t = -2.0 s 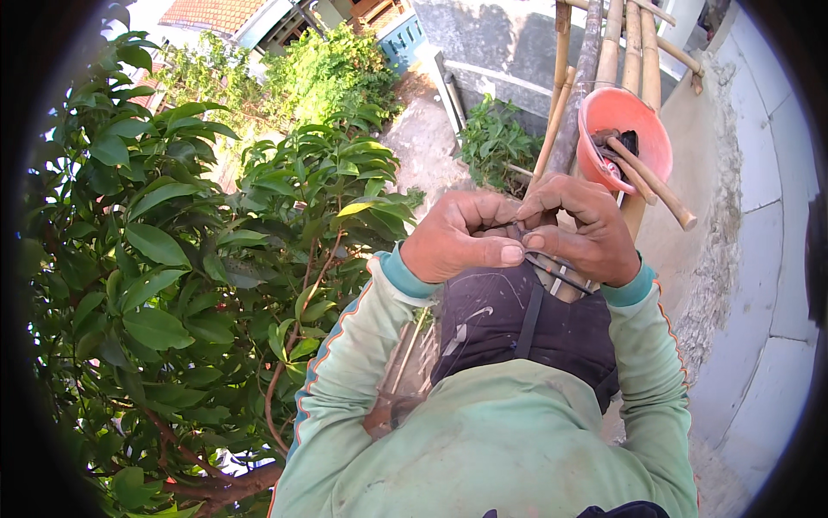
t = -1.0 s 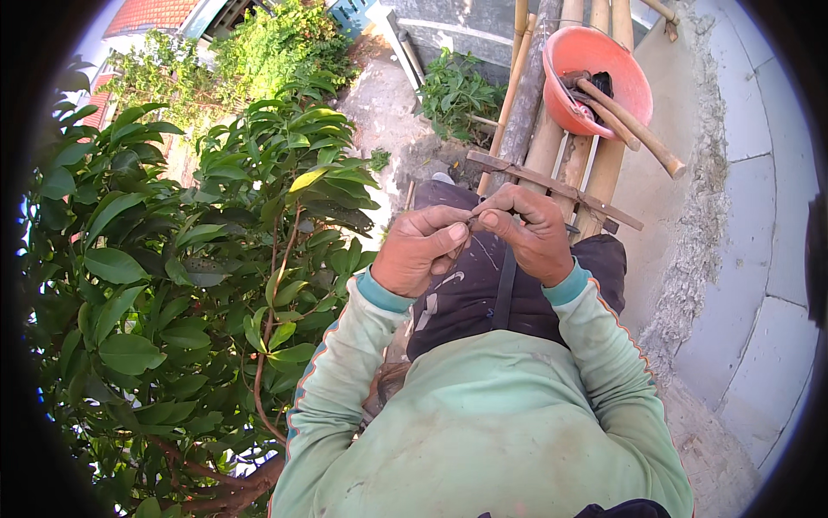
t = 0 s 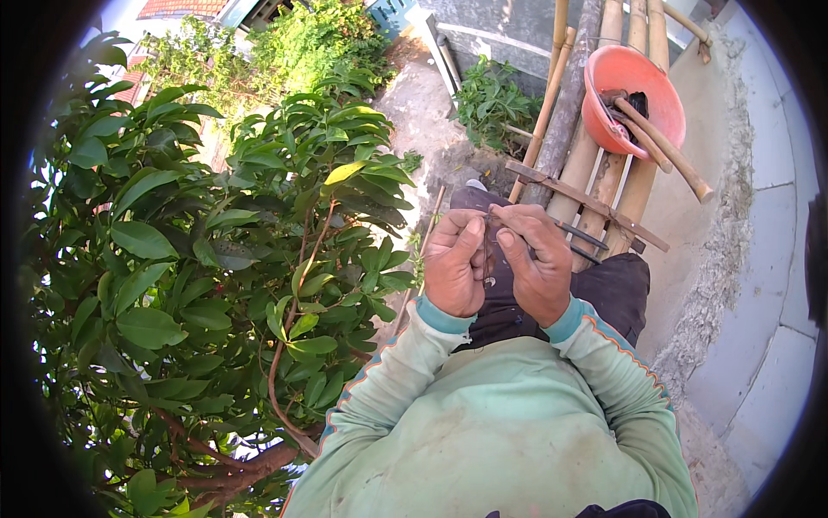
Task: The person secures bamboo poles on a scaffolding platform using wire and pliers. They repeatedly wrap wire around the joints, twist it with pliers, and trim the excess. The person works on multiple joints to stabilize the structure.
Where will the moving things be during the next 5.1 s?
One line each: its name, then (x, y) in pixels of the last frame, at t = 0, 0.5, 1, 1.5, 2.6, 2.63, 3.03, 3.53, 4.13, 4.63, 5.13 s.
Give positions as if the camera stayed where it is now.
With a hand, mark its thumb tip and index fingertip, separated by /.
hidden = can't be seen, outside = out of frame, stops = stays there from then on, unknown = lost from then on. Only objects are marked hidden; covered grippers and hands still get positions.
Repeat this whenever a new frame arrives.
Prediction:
thin metal tie wire: (489, 246) (456, 242) (437, 219) (456, 236) (459, 250) (459, 251) (458, 249) (464, 273) (466, 291) (416, 218) (398, 178)
long-handled steel pincer pliers: (574, 240) (574, 240) (513, 216) (500, 236) (506, 249) (507, 250) (513, 255) (514, 281) (490, 281) (477, 249) (481, 271)
left hand: (474, 220)/(479, 223) (442, 213)/(447, 208) (431, 218)/(437, 214) (446, 244)/(450, 240) (452, 260)/(449, 253) (453, 261)/(450, 255) (462, 264)/(455, 243) (457, 300)/(437, 312) (460, 286)/(475, 310) (432, 234)/(432, 248) (427, 223)/(424, 237)
right hand: (504, 233)/(499, 209) (571, 238)/(563, 213) (560, 233)/(550, 208) (557, 228)/(529, 177) (554, 236)/(546, 203) (554, 236)/(548, 205) (556, 247)/(555, 226) (565, 253)/(558, 234) (559, 246)/(551, 236) (539, 244)/(537, 224) (504, 301)/(505, 279)

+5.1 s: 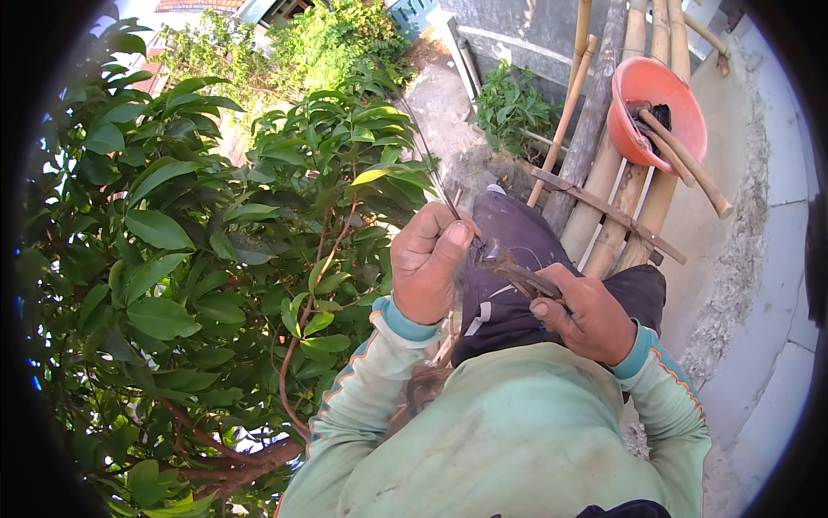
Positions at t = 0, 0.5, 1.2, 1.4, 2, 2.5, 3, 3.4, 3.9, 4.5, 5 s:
thin metal tie wire: (436, 179) (469, 154) (467, 156) (461, 157) (460, 178) (466, 186) (468, 166) (448, 185) (453, 190) (457, 185) (495, 209)
long-handled steel pincer pliers: (524, 277) (539, 271) (535, 259) (539, 235) (564, 207) (557, 217) (546, 261) (547, 234) (542, 216) (544, 227) (539, 273)
left hand: (465, 227)/(459, 241) (492, 201)/(498, 215) (488, 192)/(493, 209) (485, 191)/(490, 204) (484, 207)/(487, 219) (493, 215)/(494, 227) (496, 216)/(504, 223) (475, 204)/(483, 210) (475, 202)/(485, 208) (483, 206)/(493, 215) (494, 206)/(500, 217)
right hand: (533, 307)/(534, 285) (554, 312)/(514, 284) (547, 297)/(513, 277) (562, 277)/(545, 233) (592, 206)/(569, 164) (594, 206)/(564, 165) (542, 288)/(536, 301) (568, 254)/(559, 209) (567, 220)/(563, 174) (569, 227)/(569, 213) (537, 291)/(515, 292)

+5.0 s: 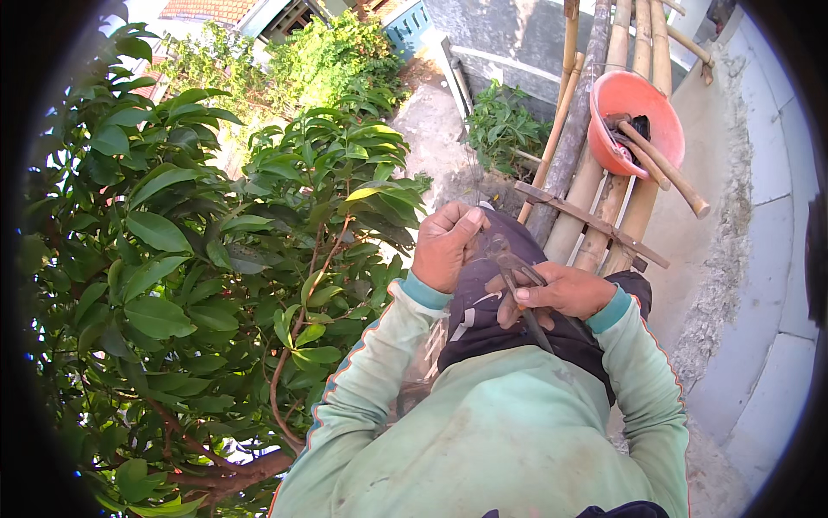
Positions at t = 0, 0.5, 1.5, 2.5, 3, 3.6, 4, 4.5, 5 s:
thin metal tie wire: (476, 218) (492, 234) (464, 236) (480, 261) (499, 257) (480, 215) (508, 212) (408, 250) (393, 281)
long-handled steel pincer pliers: (517, 276) (546, 235) (522, 234) (521, 259) (546, 268) (698, 242) (669, 248) (660, 283) (668, 276)
left hand: (474, 215)/(480, 225) (485, 228)/(504, 239) (441, 226)/(459, 242) (491, 288)/(494, 278) (493, 282)/(494, 284) (480, 203)/(487, 205) (509, 196)/(515, 199) (396, 230)/(405, 232) (377, 257)/(386, 257)
right hand: (515, 292)/(496, 295) (523, 222)/(523, 197) (497, 246)/(511, 233) (527, 274)/(539, 256) (540, 271)/(545, 252) (696, 262)/(702, 244) (680, 273)/(672, 255) (679, 300)/(669, 292) (683, 296)/(678, 286)

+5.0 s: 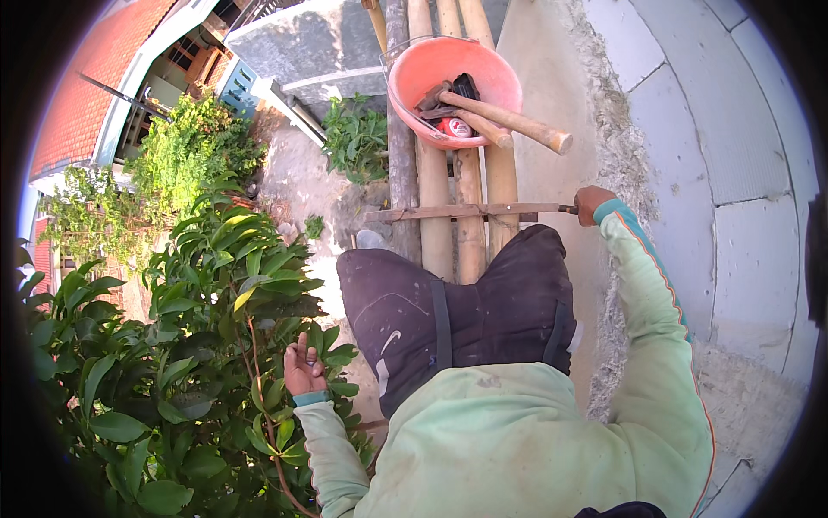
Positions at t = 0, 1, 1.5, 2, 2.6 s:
thin metal tie wire: (312, 363) (315, 371) (315, 358) (302, 366) (347, 240)
long-handled steel pincer pliers: (567, 208) (557, 226) (549, 219) (579, 251) (433, 250)
left hand: (287, 349)/(293, 346) (295, 360)/(300, 358) (296, 346)/(302, 345) (287, 353)/(293, 349) (348, 263)/(356, 256)
right hand: (592, 219)/(582, 210) (575, 241)/(560, 232) (572, 233)/(562, 221) (605, 278)/(594, 258) (460, 260)/(449, 241)

